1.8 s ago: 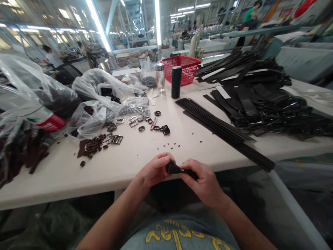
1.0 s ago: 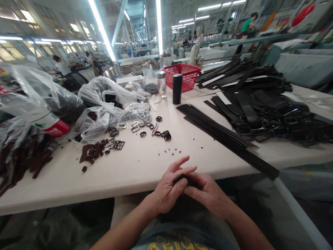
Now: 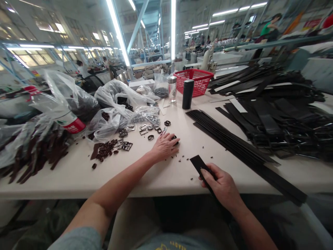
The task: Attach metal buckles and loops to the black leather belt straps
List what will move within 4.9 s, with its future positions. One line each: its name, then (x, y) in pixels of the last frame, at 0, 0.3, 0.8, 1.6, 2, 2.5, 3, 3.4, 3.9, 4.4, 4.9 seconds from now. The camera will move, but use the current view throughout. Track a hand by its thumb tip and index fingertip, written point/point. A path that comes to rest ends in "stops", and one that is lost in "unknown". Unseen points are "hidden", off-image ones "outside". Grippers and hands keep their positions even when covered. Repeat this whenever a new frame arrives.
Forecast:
black leather belt strap: (209, 179) (207, 178) (207, 179) (205, 177) (188, 182) (190, 185) (185, 193) (185, 186) (188, 183) (185, 175) (183, 175)
metal belt buckle: hidden hidden hidden (143, 131) (170, 158) (175, 173) (163, 166) (174, 172) (184, 181) stops
black belt loop: (174, 138) (161, 147) (154, 148) stops
left hand: (177, 149)/(179, 140) (160, 152)/(165, 150) unknown
right hand: (201, 169)/(200, 172) (201, 171)/(200, 175) (202, 173)/(201, 176) (200, 171)/(199, 175) (186, 182)/(183, 185) (188, 186)/(183, 187) (185, 194)/(182, 199) (184, 187)/(182, 192) (187, 187)/(187, 193) (187, 187)/(183, 191) (185, 187)/(185, 196)

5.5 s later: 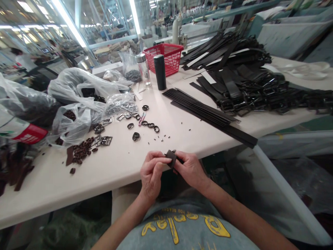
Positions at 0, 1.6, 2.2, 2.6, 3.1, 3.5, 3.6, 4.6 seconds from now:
black leather belt strap: (172, 158) (187, 179) (176, 136) (176, 129) (178, 127) (178, 124) (178, 124) (175, 125)
metal belt buckle: (172, 156) (169, 188) (175, 157) (181, 156) (184, 159) (184, 154) stops
left hand: (162, 159)/(167, 160) (164, 193)/(168, 194) (176, 161)/(178, 160) (183, 161)/(185, 161) (184, 166)/(185, 159) (119, 151)/(122, 151) (117, 150)/(120, 150) (139, 135)/(137, 132)
right hand: (168, 158)/(172, 167) (190, 167)/(189, 173) (174, 170)/(170, 160) (179, 151)/(171, 153) (178, 145)/(175, 147) (180, 139)/(179, 142) (180, 140)/(178, 142) (178, 141)/(175, 145)

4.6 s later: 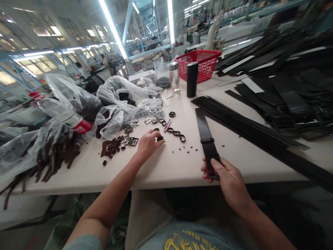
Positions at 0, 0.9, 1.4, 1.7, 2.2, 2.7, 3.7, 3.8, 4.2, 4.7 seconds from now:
black leather belt strap: (207, 140) (204, 143) (208, 144) (207, 144) (206, 145) (206, 145) (189, 148) (187, 147) (190, 147) (186, 147)
metal belt buckle: (213, 176) (210, 179) (209, 179) (209, 178) (207, 181) (206, 182) (205, 186) (204, 186) (209, 189) (206, 189)
black belt loop: (160, 138) (176, 139) (203, 155) (209, 159) (210, 166) (208, 172) (199, 165) (201, 166) (203, 166) hidden
left hand: (163, 142)/(161, 139) (176, 140)/(172, 140) (202, 162)/(199, 164) (205, 162)/(201, 158) (215, 169)/(210, 168) (206, 175)/(213, 174) (193, 145)/(200, 151) (197, 150)/(203, 156) (202, 152)/(213, 163) (213, 162)/(223, 168)
right hand: (210, 158)/(204, 162) (207, 160)/(201, 165) (209, 164)/(201, 166) (207, 165)/(201, 168) (202, 169)/(199, 172) (205, 179)/(202, 176) (201, 174)/(199, 182) (201, 173)/(199, 180) (203, 171)/(201, 177) (202, 170)/(198, 175)

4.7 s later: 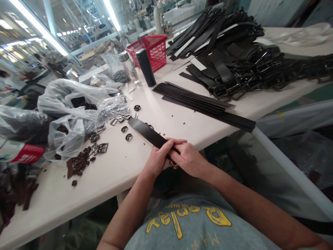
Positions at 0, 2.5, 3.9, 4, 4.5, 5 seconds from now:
black leather belt strap: (150, 135) (240, 53) hidden hidden hidden hidden
black leather belt strap: hidden hidden (180, 103) (176, 102) (168, 128) (160, 171)
left hand: (173, 140)/(183, 142) (159, 150)/(161, 146) (157, 149)/(162, 145) (157, 149)/(162, 145) (135, 138)/(145, 131) (141, 167)/(145, 161)
right hand: (167, 150)/(166, 156) (236, 60)/(237, 56) (180, 105)/(182, 101) (181, 106)/(183, 101) (188, 135)/(191, 123) (170, 177)/(167, 164)

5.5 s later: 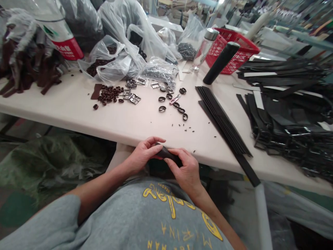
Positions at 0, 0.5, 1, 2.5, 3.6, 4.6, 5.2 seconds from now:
black belt loop: (162, 109) (162, 109) (162, 109) (183, 133) (187, 142) (190, 147) (182, 143)
black leather belt strap: (168, 154) (174, 159) (201, 149) (208, 146) (196, 154) (200, 157) (189, 151)
left hand: (163, 147)/(164, 142) (171, 156)/(173, 159) (159, 135)/(158, 140) (185, 134)/(191, 132) (191, 139)/(192, 142) (194, 141)/(200, 145) (185, 134)/(190, 142)
right hand: (168, 158)/(168, 154) (172, 159)/(170, 161) (198, 150)/(199, 150) (206, 146)/(206, 147) (197, 156)/(194, 156) (195, 157)/(195, 156) (183, 158)/(188, 152)

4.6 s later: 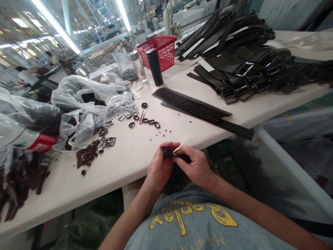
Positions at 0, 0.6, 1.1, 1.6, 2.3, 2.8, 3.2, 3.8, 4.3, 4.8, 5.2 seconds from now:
black belt loop: (165, 153) (159, 154) (174, 155) (168, 157) hidden hidden hidden hidden hidden hidden hidden
black belt loop: (132, 125) (132, 125) (132, 125) (132, 125) (132, 125) (132, 124) (116, 132) stops
black leather belt strap: (178, 155) (168, 156) (172, 155) (173, 157) (181, 156) (187, 154) (184, 154) (184, 154) (176, 151) (171, 153) (173, 152)
metal belt buckle: hidden hidden (110, 142) (110, 142) (110, 142) (111, 141) (111, 140) (114, 137) (137, 135) (156, 149) (168, 152)
left hand: (160, 148)/(171, 146) (151, 147)/(162, 148) (159, 149)/(162, 145) (165, 153)/(164, 150) (132, 137)/(135, 136) (131, 127)/(133, 123) (112, 141)/(115, 135) (108, 137)/(111, 138) (128, 133)/(130, 135) (149, 145)/(150, 147) (165, 152)/(165, 156)
right hand: (177, 157)/(175, 157) (171, 164)/(172, 155) (179, 162)/(177, 157) (171, 161)/(169, 152) (179, 158)/(178, 154) (183, 157)/(182, 152) (180, 157)/(180, 151) (180, 156)/(180, 152) (173, 153)/(172, 150) stops

